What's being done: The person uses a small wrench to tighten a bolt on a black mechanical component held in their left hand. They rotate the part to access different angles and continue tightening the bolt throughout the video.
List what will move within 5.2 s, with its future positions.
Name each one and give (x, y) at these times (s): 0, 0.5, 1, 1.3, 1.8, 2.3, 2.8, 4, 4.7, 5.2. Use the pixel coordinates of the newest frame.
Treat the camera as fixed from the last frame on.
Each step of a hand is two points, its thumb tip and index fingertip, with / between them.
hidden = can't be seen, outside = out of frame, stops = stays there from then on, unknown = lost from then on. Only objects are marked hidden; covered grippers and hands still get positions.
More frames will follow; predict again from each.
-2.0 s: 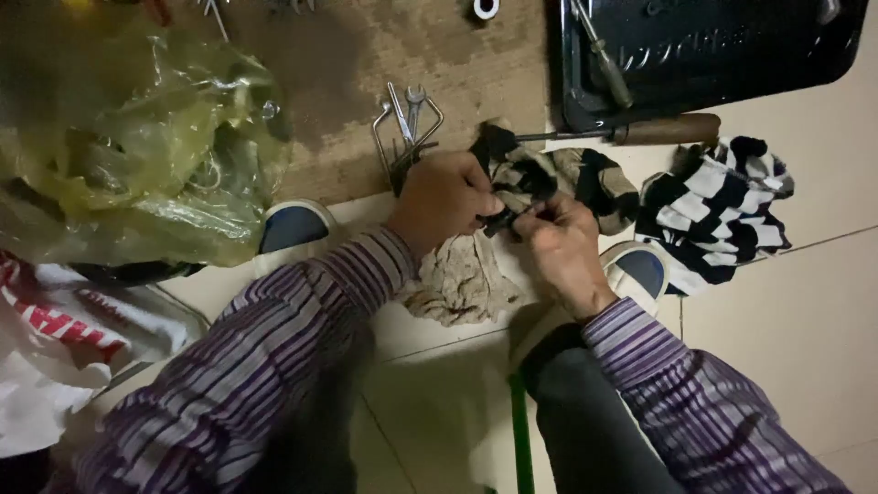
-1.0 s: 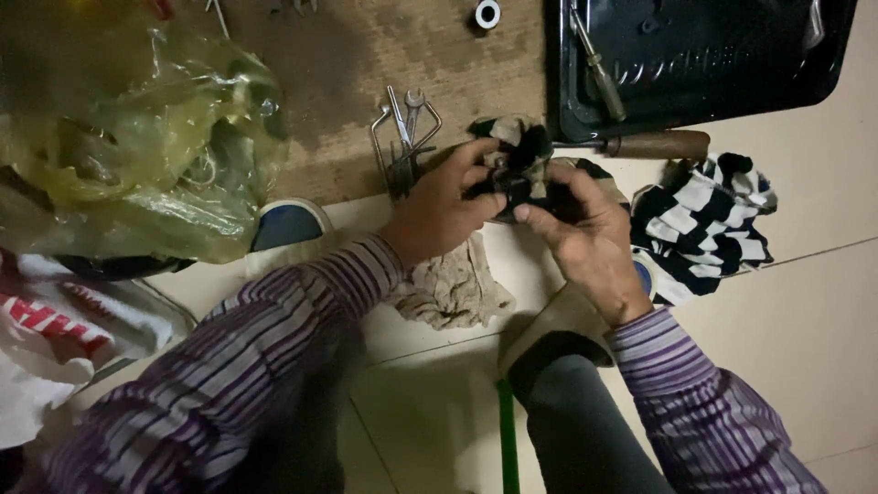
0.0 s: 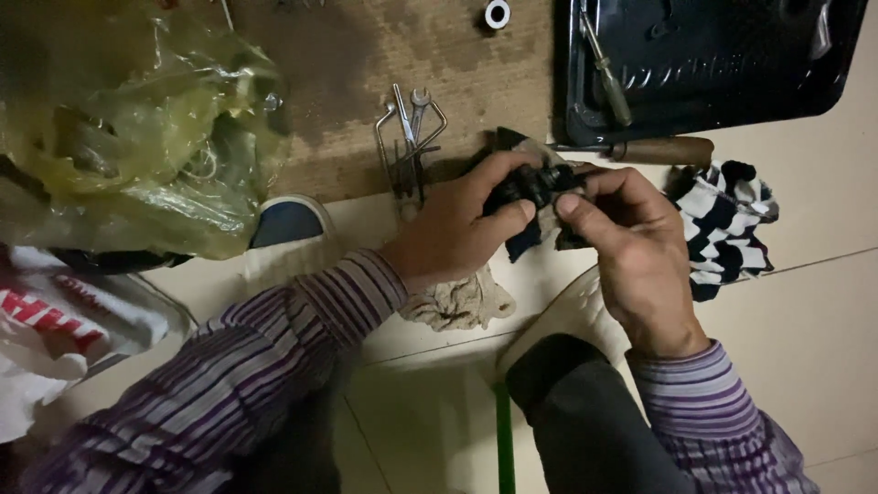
black mechanical component: (527, 187) (516, 183) (530, 204) (533, 207) (448, 233) (430, 279) (430, 278) (436, 272) (427, 262) (433, 234)
small black and beige rag: (539, 209) (543, 211) (539, 225) (542, 233) (477, 245) (450, 302) (452, 299) (460, 294) (446, 285) (456, 255)
steel forceps with ring handles: (410, 145) (410, 145) (410, 145) (410, 145) (410, 145) (410, 145) (410, 145) (440, 165) (449, 197) (517, 171)
dark L-shaped hex key: (414, 155) (414, 155) (414, 155) (414, 155) (414, 155) (414, 155) hidden (466, 126) (460, 113) (460, 113)
left hand: (529, 204)/(537, 153) (531, 196)/(543, 149) (533, 225)/(558, 169) (526, 230)/(555, 193) (454, 248)/(460, 216) (440, 306)/(451, 256) (444, 305)/(456, 255) (432, 293)/(452, 260) (438, 280)/(440, 222) (415, 246)/(436, 223)
right hand: (557, 199)/(572, 189) (540, 221)/(552, 190) (556, 234)/(559, 228) (558, 229)/(562, 226) (508, 171)/(524, 150) (431, 182)/(453, 178) (447, 207)/(458, 190) (442, 194)/(469, 176) (444, 208)/(447, 186) (523, 185)/(510, 151)

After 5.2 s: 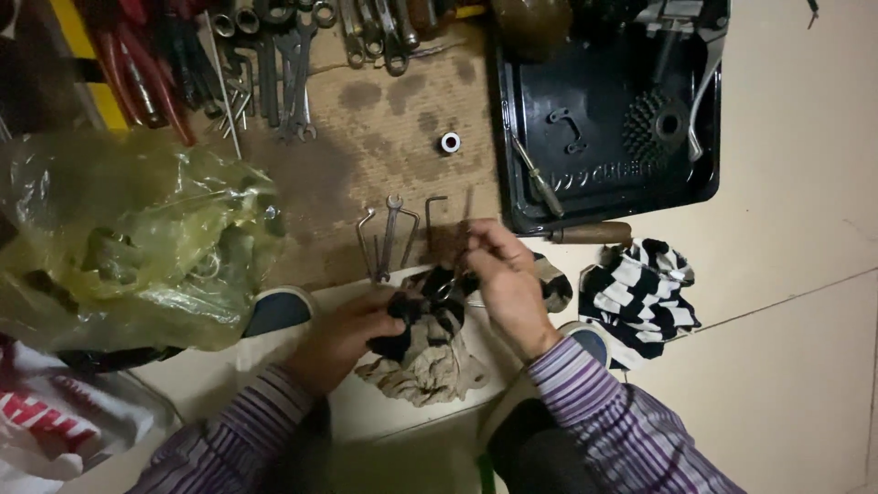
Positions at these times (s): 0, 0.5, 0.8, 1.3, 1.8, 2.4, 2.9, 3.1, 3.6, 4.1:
black mechanical component: (405, 307) (395, 245) (400, 256) (397, 254) (401, 266) (394, 259) (400, 269) (393, 265) (402, 263) (409, 276)
small black and beige rag: (425, 324) (425, 263) (431, 265) (423, 262) (425, 262) (421, 258) (424, 264) (419, 261) (434, 267) (426, 292)
steel forceps with ring handles: (461, 251) (459, 295) (449, 305) (433, 313) (435, 320) (434, 328) (442, 337) (433, 338) (453, 327) (442, 344)
left hand: (390, 319)/(407, 298) (404, 273)/(404, 217) (418, 286)/(416, 222) (414, 282)/(408, 223) (416, 294)/(415, 234) (415, 285)/(406, 227) (417, 299)/(416, 239) (411, 289)/(410, 235) (419, 293)/(421, 235) (420, 305)/(434, 250)
right hand: (471, 261)/(459, 237) (477, 308)/(466, 271) (473, 312)/(460, 284) (458, 321)/(449, 295) (456, 322)/(447, 296) (452, 330)/(439, 305) (451, 319)/(446, 307) (449, 332)/(439, 312) (472, 311)/(458, 296) (462, 323)/(449, 290)

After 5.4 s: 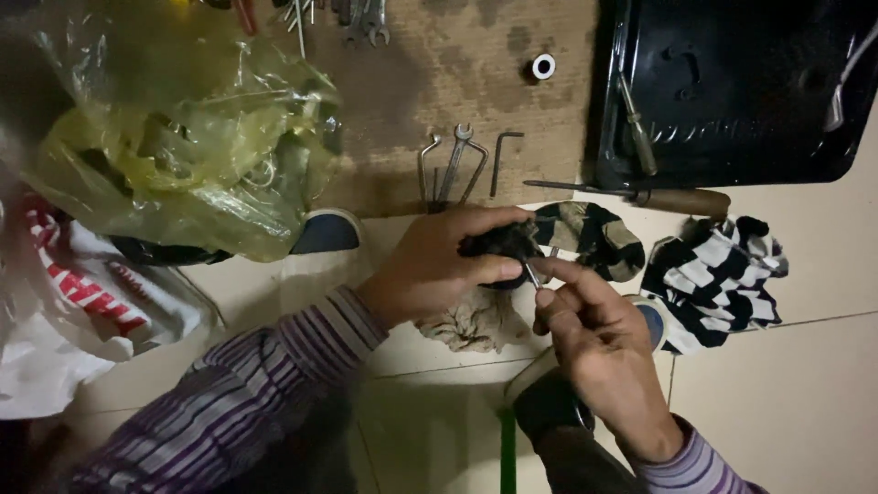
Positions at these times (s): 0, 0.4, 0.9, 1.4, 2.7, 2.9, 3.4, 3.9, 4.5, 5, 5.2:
black mechanical component: (497, 243) (494, 230) (494, 248) (504, 250) (507, 255) (501, 259) (501, 254) (495, 264) (505, 267) (501, 230) (497, 226)
small black and beige rag: (513, 263) (510, 260) (508, 275) (518, 276) (520, 280) (503, 292) (521, 268) (515, 276) (519, 281) (513, 265) (520, 262)
steel forceps with ring handles: (554, 324) (554, 326) (559, 327) (561, 340) (558, 333) (553, 339) (540, 340) (537, 348) (545, 348) (572, 322) (575, 319)
left hand: (508, 277)/(524, 219) (507, 260)/(515, 208) (513, 281)/(519, 221) (515, 279)/(529, 225) (519, 280)/(532, 228) (511, 287)/(530, 246) (511, 275)/(518, 224) (502, 286)/(507, 236) (507, 287)/(512, 238) (496, 237)/(508, 200) (485, 215)/(504, 206)
right hand: (543, 301)/(531, 268) (547, 313)/(529, 270) (549, 298)/(530, 267) (554, 308)/(534, 280) (539, 319)/(527, 289) (534, 329)/(522, 301) (535, 310)/(518, 282) (527, 317)/(506, 301) (535, 323)/(511, 304) (554, 301)/(541, 274) (559, 297)/(552, 266)

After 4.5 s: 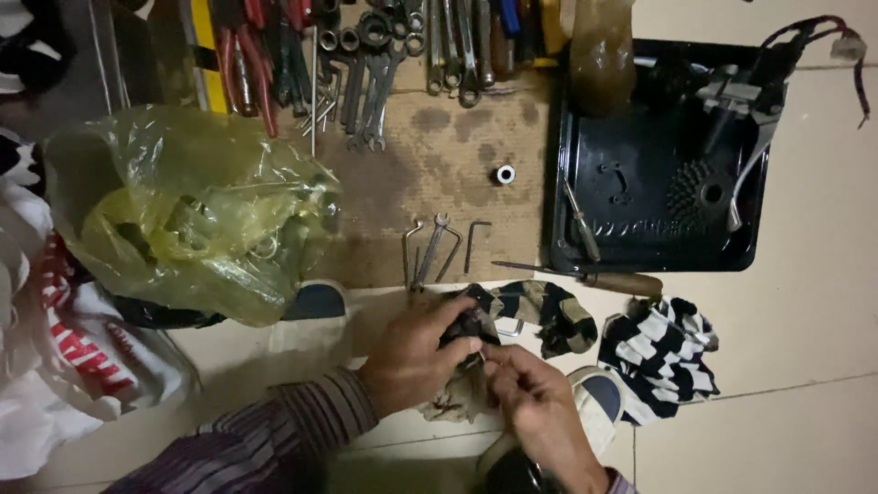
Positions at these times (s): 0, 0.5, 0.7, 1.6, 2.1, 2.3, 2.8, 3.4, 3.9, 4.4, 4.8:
black mechanical component: (466, 327) (462, 295) (459, 292) (476, 311) (477, 303) (474, 302) (474, 294) (474, 296) (479, 295) (470, 294) (473, 306)
small black and beige rag: (479, 339) (473, 325) (479, 323) (483, 337) (478, 332) (477, 331) (489, 318) (506, 319) (515, 310) (512, 327) (489, 343)
steel forceps with ring handles: (505, 401) (525, 374) (527, 372) (522, 379) (520, 376) (516, 374) (529, 359) (531, 362) (533, 368) (551, 375) (529, 374)
left hand: (469, 344)/(472, 302) (458, 300)/(468, 271) (449, 283)/(465, 276) (470, 299)/(489, 287) (472, 298)/(485, 282) (472, 299)/(485, 280) (469, 277)/(473, 267) (500, 313)/(493, 277) (501, 310)/(496, 280) (448, 264)/(481, 281) (458, 279)/(482, 282)
right hand: (495, 377)/(474, 362) (509, 355)/(497, 333) (513, 352)/(507, 326) (507, 352)/(498, 324) (506, 356)/(501, 332) (503, 350)/(497, 328) (528, 327)/(519, 308) (521, 314)/(526, 294) (540, 300)/(533, 295) (540, 339)/(534, 325) (509, 342)/(501, 334)

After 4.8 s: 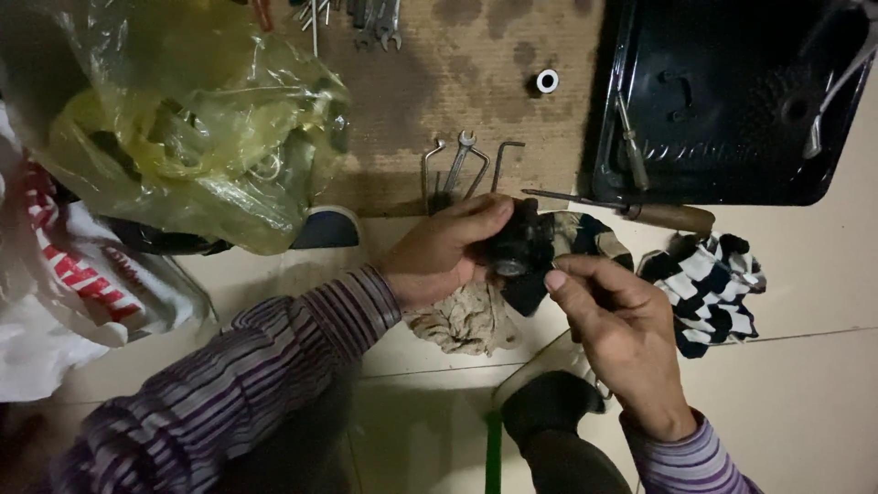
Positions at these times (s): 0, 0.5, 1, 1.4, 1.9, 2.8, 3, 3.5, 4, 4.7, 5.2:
black mechanical component: (516, 240) (508, 236) (506, 224) (509, 224) (514, 228) (510, 228) (514, 230) (520, 237) (524, 234) (515, 231) (512, 244)
small black and beige rag: (531, 284) (516, 277) (513, 268) (516, 268) (521, 265) (514, 269) (518, 269) (524, 269) (529, 259) (523, 261) (522, 265)
steel forceps with ring handles: (576, 321) (559, 315) (564, 313) (550, 308) (543, 312) (538, 313) (542, 311) (541, 322) (536, 323) (535, 319) (542, 309)
left hand: (501, 208)/(527, 213) (497, 193)/(541, 210) (515, 248)/(531, 203) (516, 258)/(536, 200) (520, 251)/(531, 206) (516, 214)/(532, 217) (522, 218)/(539, 218) (527, 231)/(543, 227) (535, 232)/(542, 217) (523, 222)/(537, 214) (521, 203)/(528, 209)
right hand: (556, 284)/(546, 274) (537, 288)/(537, 273) (557, 298)/(552, 260) (539, 286)/(533, 260) (534, 275)/(532, 254) (527, 277)/(526, 282) (537, 263)/(534, 260) (539, 268)/(532, 239) (538, 266)/(540, 242) (533, 266)/(533, 229) (533, 260)/(538, 239)

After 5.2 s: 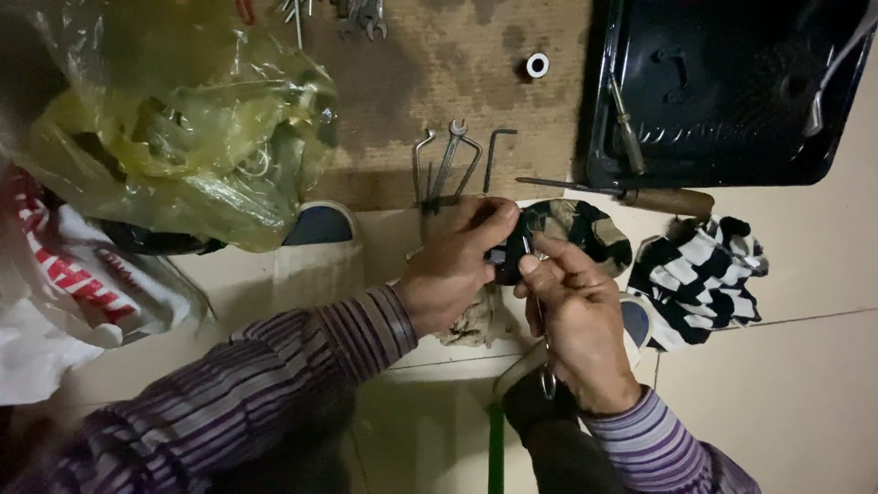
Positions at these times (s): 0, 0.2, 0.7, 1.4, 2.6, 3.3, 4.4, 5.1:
black mechanical component: (508, 244) (493, 231) (503, 213) (502, 220) (510, 215) (510, 213) (541, 230) (526, 233)
small black and beige rag: (517, 265) (505, 264) (524, 252) (511, 256) (545, 240) (529, 249) (546, 261) (536, 265)
steel forceps with ring handles: (539, 309) (536, 312) (560, 304) (549, 299) (570, 304) (562, 297) hidden hidden
left hand: (515, 203)/(523, 208) (509, 204)/(494, 204) (501, 241)/(500, 188) (482, 184)/(512, 183) (488, 177)/(526, 181) (519, 238)/(525, 188) (515, 195)/(548, 205) (519, 229)/(530, 207)
right hand: (529, 260)/(534, 238) (523, 272)/(523, 252) (550, 260)/(553, 236) (531, 263)/(545, 229) (562, 261)/(577, 210) (552, 279)/(544, 238) (554, 274)/(562, 249) (562, 278)/(550, 238)

